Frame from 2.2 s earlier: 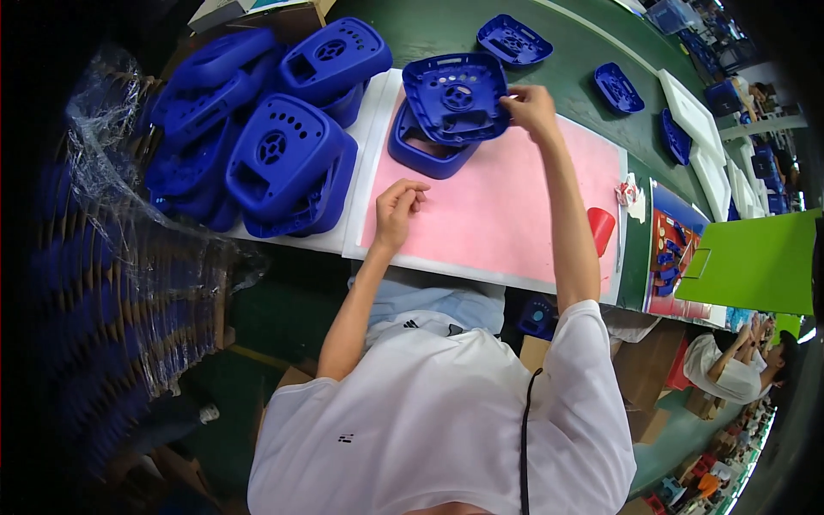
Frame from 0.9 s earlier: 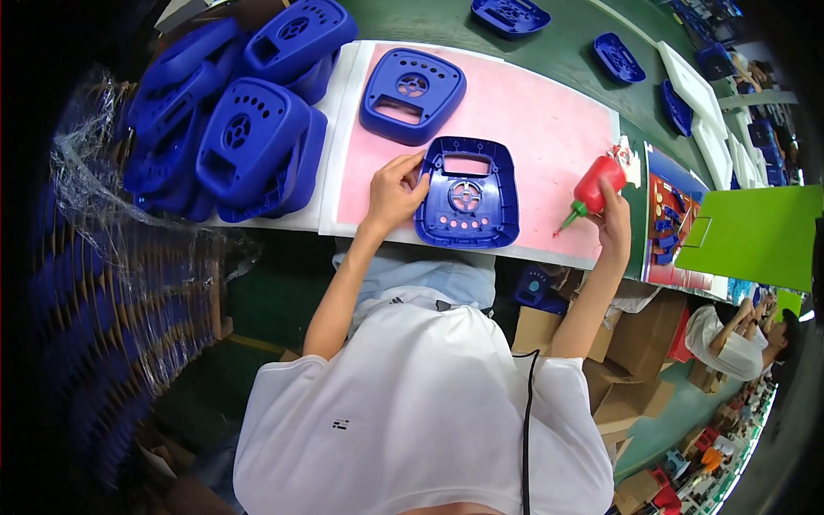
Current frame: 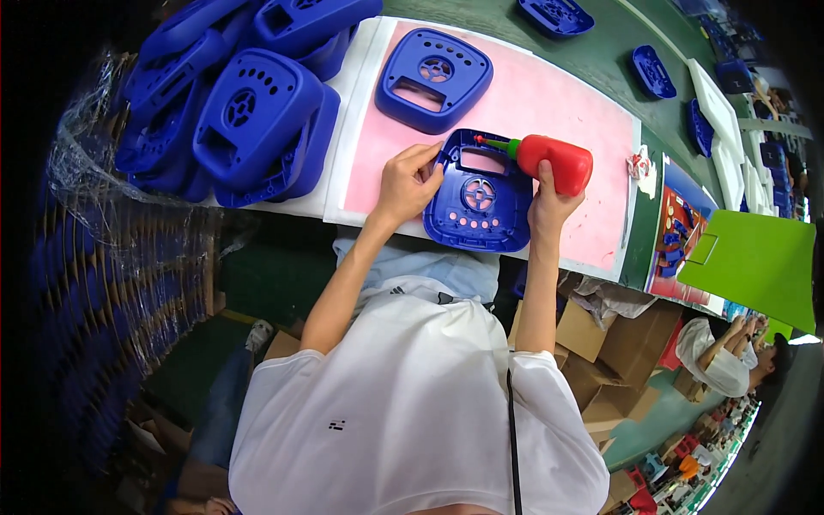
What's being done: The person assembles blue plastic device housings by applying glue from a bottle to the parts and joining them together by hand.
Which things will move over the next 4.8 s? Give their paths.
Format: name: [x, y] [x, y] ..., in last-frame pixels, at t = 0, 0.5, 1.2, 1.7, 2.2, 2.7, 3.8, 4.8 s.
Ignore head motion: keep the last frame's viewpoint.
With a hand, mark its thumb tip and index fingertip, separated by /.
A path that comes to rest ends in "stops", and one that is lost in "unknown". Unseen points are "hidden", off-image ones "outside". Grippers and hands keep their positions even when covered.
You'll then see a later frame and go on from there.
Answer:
red glue bottle with green nozzle: [550, 162] [571, 172] [576, 179] [602, 173] [606, 206] [614, 210] stops
left hand: [439, 167]/[442, 145] [437, 166]/[441, 143] [438, 165]/[443, 140] [431, 164]/[436, 140] [422, 160]/[426, 140] [416, 167]/[418, 145] [441, 166]/[445, 141] [439, 165]/[444, 144]
right hand: [543, 159]/[559, 151] [561, 166]/[576, 160] [555, 170]/[578, 165] [616, 173]/[595, 156] [604, 183]/[612, 206] [683, 229]/[684, 238] [491, 152]/[477, 122] [489, 152]/[477, 127]

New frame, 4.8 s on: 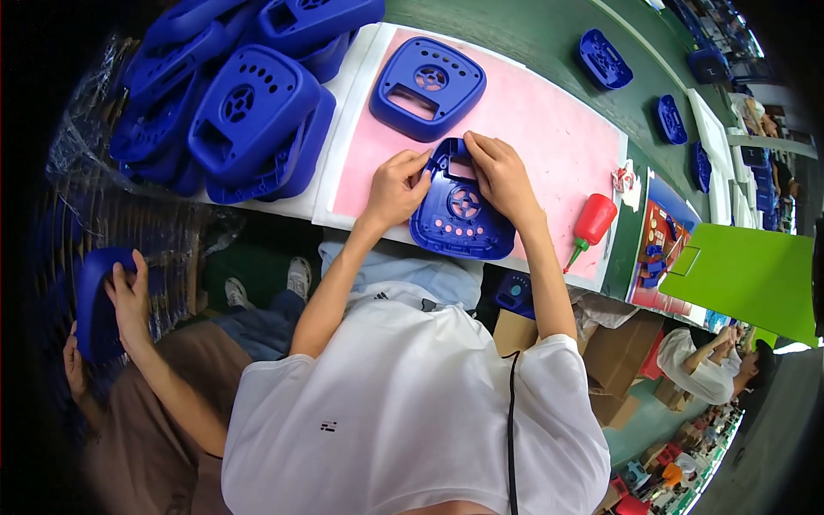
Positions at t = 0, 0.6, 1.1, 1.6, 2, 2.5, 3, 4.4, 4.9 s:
blue plastic housing shell: [463, 202] [472, 201] [481, 200] [487, 211] [522, 194] [548, 26] stops
blue plastic housing shell: hidden hidden hidden [439, 68] [439, 68] [439, 68] [492, 101] [466, 199] [464, 199]
red glue bottle with green nozzle: [592, 221] [592, 221] [592, 221] [592, 221] [592, 221] [592, 221] [592, 221] [548, 175] [535, 173]
small blue handle cover: [460, 148] [459, 146] [460, 147] [457, 149] [542, 148] hidden hidden hidden hidden
left hand: [428, 172]/[434, 152] [427, 173]/[433, 152] [427, 174]/[434, 153] [426, 170]/[433, 151] [397, 154]/[414, 148] [403, 158]/[419, 159] [405, 160]/[412, 137] [421, 179]/[430, 149] [423, 179]/[433, 150]
right hand: [477, 162]/[468, 136] [479, 165]/[468, 134] [477, 166]/[467, 135] [475, 160]/[462, 132] [536, 153]/[540, 127] [533, 63]/[537, 67] [530, 128]/[525, 130] [549, 171]/[554, 162] [526, 170]/[539, 164]

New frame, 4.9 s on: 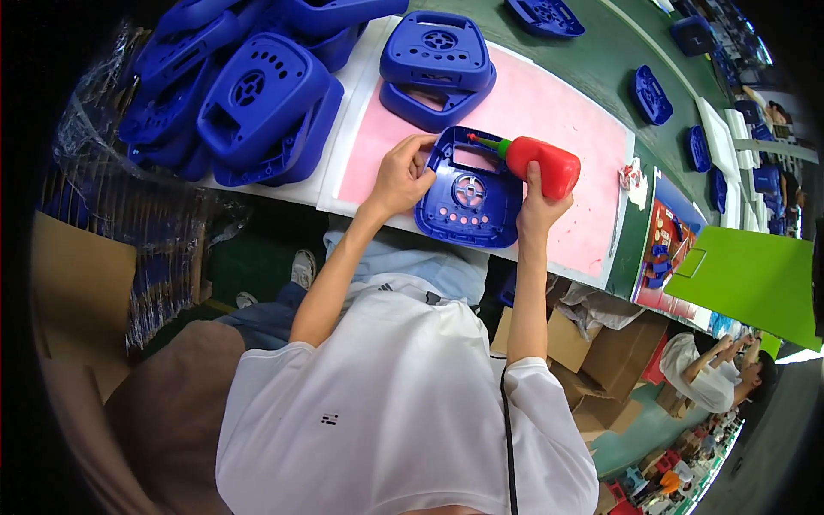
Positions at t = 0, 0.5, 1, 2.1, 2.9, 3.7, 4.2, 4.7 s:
blue plastic housing shell: [469, 189] [470, 189] [472, 190] [477, 191] [491, 179] [470, 191] stops
red glue bottle with green nozzle: [539, 165] [554, 173] [562, 177] [595, 206] [602, 216] stops
left hand: [428, 170]/[439, 142] [430, 169]/[437, 141] [429, 169]/[437, 141] [413, 165]/[423, 137] [420, 175]/[428, 145] [429, 172]/[439, 141] stops
right hand: [531, 162]/[544, 157] [546, 165]/[555, 161] [552, 168]/[564, 168] [594, 184]/[595, 199] [706, 242]/[704, 241] [489, 156]/[483, 127] [479, 152]/[469, 127] [481, 152]/[471, 124]

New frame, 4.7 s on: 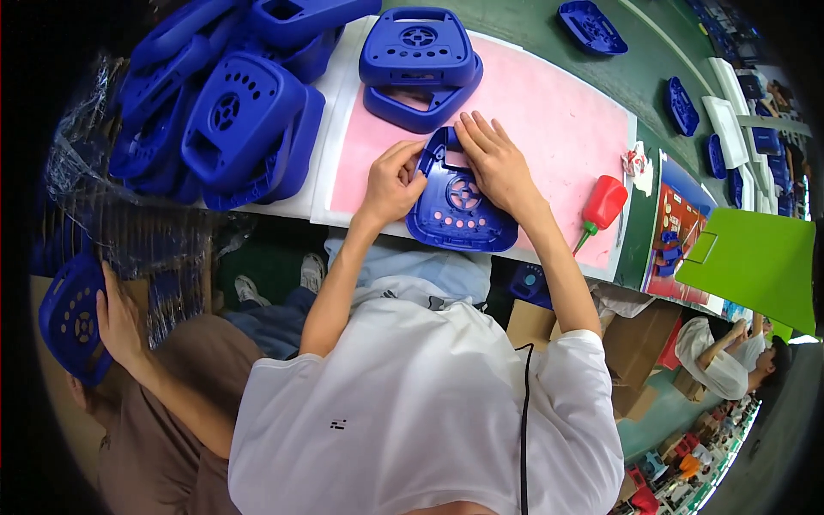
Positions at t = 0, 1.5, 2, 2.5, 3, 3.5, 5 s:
blue plastic housing shell: [462, 193] [590, 28] stops
blue plastic housing shell: [416, 45] [438, 35] [492, 185] [477, 185] [468, 201] stops
red glue bottle with green nozzle: [603, 205] [603, 205] [603, 205] [598, 196] [592, 180] [551, 167] [561, 181]
left hand: [416, 171]/[427, 141] [395, 153]/[407, 148] [407, 145]/[420, 130] [434, 160]/[441, 124] [429, 170]/[433, 153] [430, 174]/[421, 172] [428, 173]/[434, 156]
right hand: [474, 147]/[461, 119] [462, 12]/[480, 18] [468, 130]/[509, 107] [592, 184]/[610, 212] [588, 177]/[590, 160] [540, 161]/[561, 149] [543, 173]/[569, 163]

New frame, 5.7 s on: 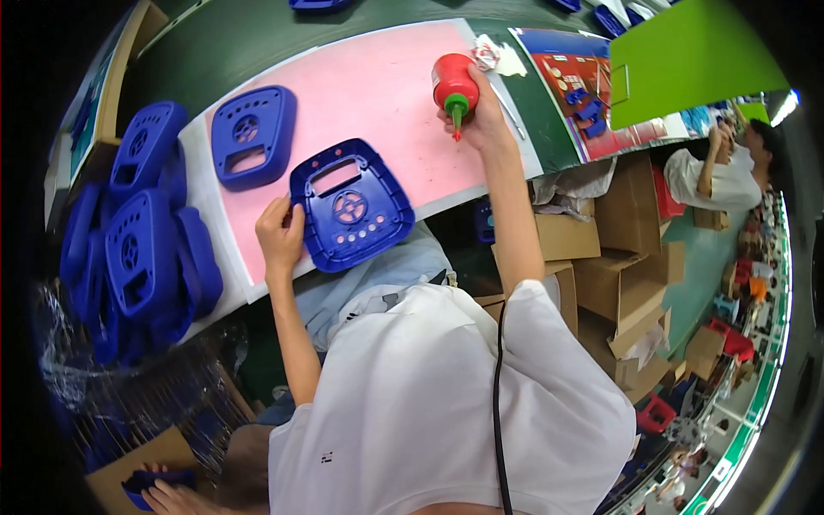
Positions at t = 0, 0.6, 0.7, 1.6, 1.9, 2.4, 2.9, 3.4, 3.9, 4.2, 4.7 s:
blue plastic housing shell: [350, 206] [351, 207] [352, 208] [346, 207] [346, 209] [344, 211] [357, 182] [346, 23] [337, 4] stops
blue plastic housing shell: hidden hidden hidden [257, 108] [257, 108] [257, 108] [257, 108] [257, 108] [263, 108] [318, 141] [341, 200]
red glue bottle with green nozzle: [455, 85] [466, 106] stops
small blue handle cover: hidden hidden hidden [348, 149] [316, 168] [317, 172] [369, 121] hidden hidden hidden hidden
left hand: [300, 205]/[296, 194] [297, 208]/[295, 196] [301, 207]/[298, 194] [307, 205]/[303, 192] [308, 203]/[305, 191] [308, 205]/[306, 192] [287, 203]/[296, 187] [288, 200]/[298, 192] [291, 200]/[300, 191] [272, 206]/[264, 177] [295, 197]/[282, 174]
right hand: [465, 69]/[440, 90] [581, 84]/[587, 92] [586, 90]/[596, 93] [366, 152]/[345, 126] [340, 164]/[315, 148] [338, 168]/[312, 151] [379, 130]/[358, 108] [371, 19]/[382, 26] [306, 68]/[313, 64] [372, 141]/[383, 136] [464, 104]/[504, 118]

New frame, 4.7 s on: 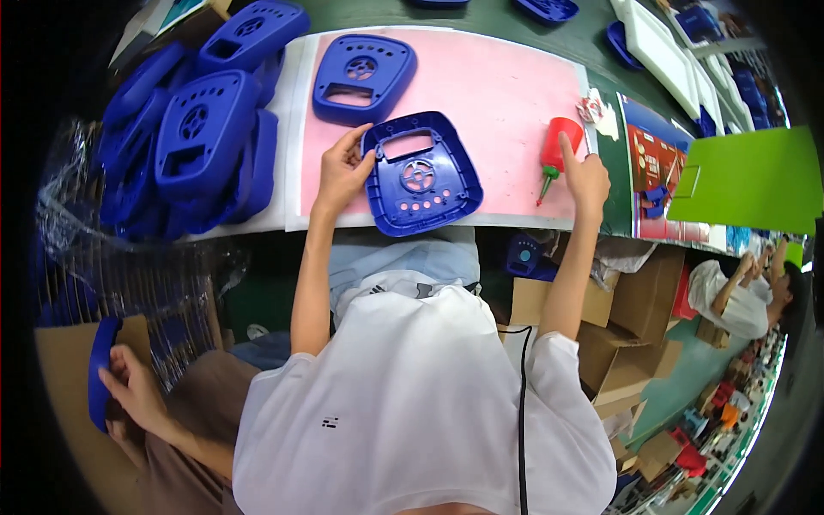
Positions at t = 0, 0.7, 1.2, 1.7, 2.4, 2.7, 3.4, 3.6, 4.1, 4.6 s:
blue plastic housing shell: [420, 174] [412, 181] [412, 182] [411, 182] [410, 181] [411, 181] [422, 186] [412, 187] stops
red glue bottle with green nozzle: [560, 145] [477, 123] [474, 128] [472, 130] [498, 133] [496, 133] [567, 140] [563, 150] [569, 162] [569, 162]
right hand: [558, 139]/[583, 167] [478, 122]/[492, 108] [469, 128]/[487, 116] [461, 133]/[483, 120] [491, 132]/[514, 121] [485, 134]/[509, 123] [591, 141]/[564, 127] [579, 132]/[565, 144] [653, 176]/[659, 186] [610, 136]/[617, 121]

